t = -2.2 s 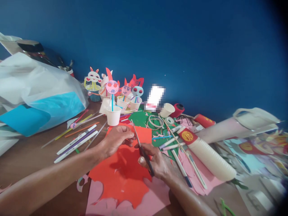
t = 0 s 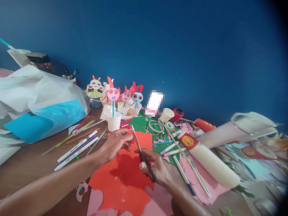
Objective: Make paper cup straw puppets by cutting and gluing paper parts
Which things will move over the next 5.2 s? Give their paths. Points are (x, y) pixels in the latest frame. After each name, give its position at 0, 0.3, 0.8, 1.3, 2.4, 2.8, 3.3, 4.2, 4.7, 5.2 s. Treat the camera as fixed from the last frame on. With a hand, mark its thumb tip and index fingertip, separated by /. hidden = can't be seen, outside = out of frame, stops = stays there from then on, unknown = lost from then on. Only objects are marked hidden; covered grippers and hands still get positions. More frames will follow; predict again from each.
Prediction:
black-handled scissors: (142, 155) (143, 154) (143, 154) (143, 154) (146, 149) (156, 140) (152, 142) (144, 151) stops
small red paper cutout: (132, 134) (133, 135) (132, 136) (132, 136) (129, 136) (136, 145) (137, 139) (135, 142) stops
left hand: (133, 136)/(134, 139) (133, 137)/(134, 140) (133, 136)/(132, 140) (133, 136)/(131, 140) (131, 138)/(129, 140) (138, 146)/(137, 148) (137, 140)/(136, 143) (133, 138)/(132, 139) (134, 139)/(133, 140) (136, 140)/(134, 141)
right hand: (138, 163)/(136, 153) (139, 163)/(136, 155) (139, 164)/(136, 155) (140, 164)/(136, 155) (145, 158)/(140, 150) (148, 149)/(149, 138) (150, 149)/(147, 139) (143, 162)/(138, 149) (145, 163)/(139, 149) (143, 164)/(138, 151)

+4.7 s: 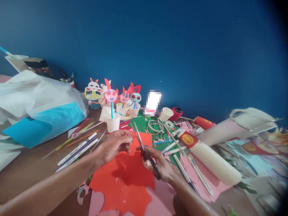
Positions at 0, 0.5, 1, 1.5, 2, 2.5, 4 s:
black-handled scissors: (144, 152) (143, 152) (144, 152) (144, 152) (145, 157) (144, 158) (143, 154)
small red paper cutout: (134, 142) (134, 144) (134, 145) (135, 145) (130, 145) (128, 147) (129, 130)
left hand: (132, 139)/(131, 140) (134, 140)/(133, 141) (133, 141)/(133, 141) (133, 139)/(133, 140) (132, 141)/(134, 152) (133, 143)/(134, 153) (131, 133)/(130, 135)
right hand: (144, 163)/(138, 149) (142, 164)/(137, 152) (143, 165)/(138, 152) (144, 165)/(138, 152) (144, 174)/(139, 154) (143, 180)/(140, 152) (141, 167)/(138, 152)

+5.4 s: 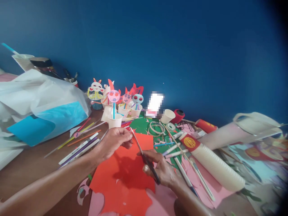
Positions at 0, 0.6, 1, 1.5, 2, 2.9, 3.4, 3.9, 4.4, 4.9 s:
black-handled scissors: (144, 156) (143, 156) (144, 156) (152, 146) (154, 143) (148, 150) stops
small red paper cutout: (131, 132) (131, 132) (132, 133) (131, 133) (132, 136) (137, 142) (142, 149) (144, 147) (141, 147) (140, 149)
left hand: (132, 135)/(131, 140) (132, 136)/(131, 140) (133, 135)/(131, 141) (133, 134)/(133, 139) (134, 138)/(132, 139) (137, 142)/(138, 142) (142, 147)/(143, 149) (141, 144)/(141, 148) (140, 144)/(136, 148) (139, 148)/(138, 151)
right hand: (142, 167)/(138, 156) (141, 167)/(138, 156) (141, 167)/(138, 158) (149, 154)/(148, 144) (151, 150)/(150, 139) (154, 156)/(153, 159) (147, 152)/(144, 151) (146, 148)/(148, 155) (145, 148)/(144, 157) (142, 149)/(143, 154)

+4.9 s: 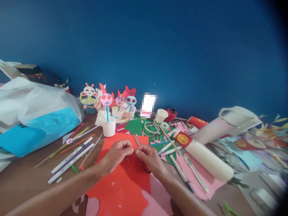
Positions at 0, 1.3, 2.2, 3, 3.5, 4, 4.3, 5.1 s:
small red paper cutout: (135, 150) (105, 122) (55, 104) (131, 146) (137, 153) stops
left hand: (133, 149)/(132, 152) (112, 127)/(110, 128) (64, 111)/(62, 108) (131, 145)/(129, 152) (137, 150)/(136, 156) (137, 151)/(136, 155) (137, 156)/(134, 159) (138, 155)/(140, 159)
right hand: (136, 150)/(138, 155) (122, 169)/(121, 171) (148, 159)/(146, 163) (145, 150)/(142, 153) (138, 154)/(140, 157) (140, 152)/(142, 155) (139, 154)/(141, 157) (141, 155)/(141, 155)

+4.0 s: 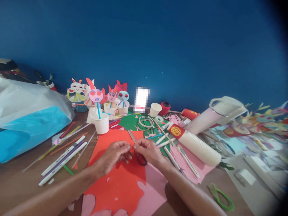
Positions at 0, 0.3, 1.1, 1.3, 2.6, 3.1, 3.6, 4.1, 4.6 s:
black-handled scissors: (137, 145) (137, 145) (137, 145) (137, 145) (138, 146) (153, 143) (150, 143) (140, 145) (143, 149)
small red paper cutout: (132, 148) (131, 150) (132, 149) (132, 150) (125, 142) (133, 148) (133, 152) (132, 157) (132, 159)
large red paper sheet: (117, 174) (117, 174) (117, 174) (117, 174) (117, 174) (115, 173) (112, 173) (110, 173) (110, 173)
left hand: (131, 146)/(130, 150) (131, 150)/(128, 154) (131, 150)/(134, 154) (132, 153)/(134, 155) (125, 142)/(122, 143) (128, 157)/(129, 159) unknown
right hand: (134, 146)/(136, 150) (133, 148)/(135, 151) (135, 149)/(135, 149) (134, 150)/(134, 150) (136, 144)/(140, 144) (148, 136)/(146, 134) (148, 136)/(147, 137) (141, 141)/(142, 140) (109, 129)/(115, 116)

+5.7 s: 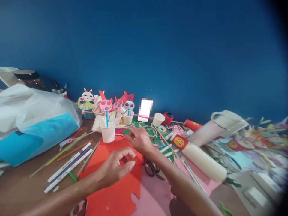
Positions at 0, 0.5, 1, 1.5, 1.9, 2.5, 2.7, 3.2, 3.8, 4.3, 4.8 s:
small red paper cutout: (135, 160) (131, 139) (131, 139) (134, 146) (133, 143) (130, 137) (129, 135) (134, 141) (132, 140) hidden hidden
white glue stick: hidden hidden hidden hidden hidden hidden hidden hidden (146, 142) (147, 147) (156, 145)
left hand: (133, 161)/(133, 163) (133, 142)/(131, 142) (135, 143)/(133, 141) (136, 146)/(133, 145) (134, 143)/(130, 143) (131, 136)/(127, 137) (130, 136)/(127, 136) (135, 141)/(132, 142) (134, 140)/(132, 140) (140, 152)/(139, 155) (139, 152)/(139, 155)
right hand: (127, 135)/(126, 129) (161, 141)/(159, 145) (160, 143)/(158, 144) (175, 136)/(173, 137) (179, 144)/(176, 146) (174, 137)/(171, 136) (172, 139)/(166, 135) (170, 138)/(166, 137) (156, 140)/(155, 137) (153, 144)/(148, 147) (160, 146)/(159, 151)

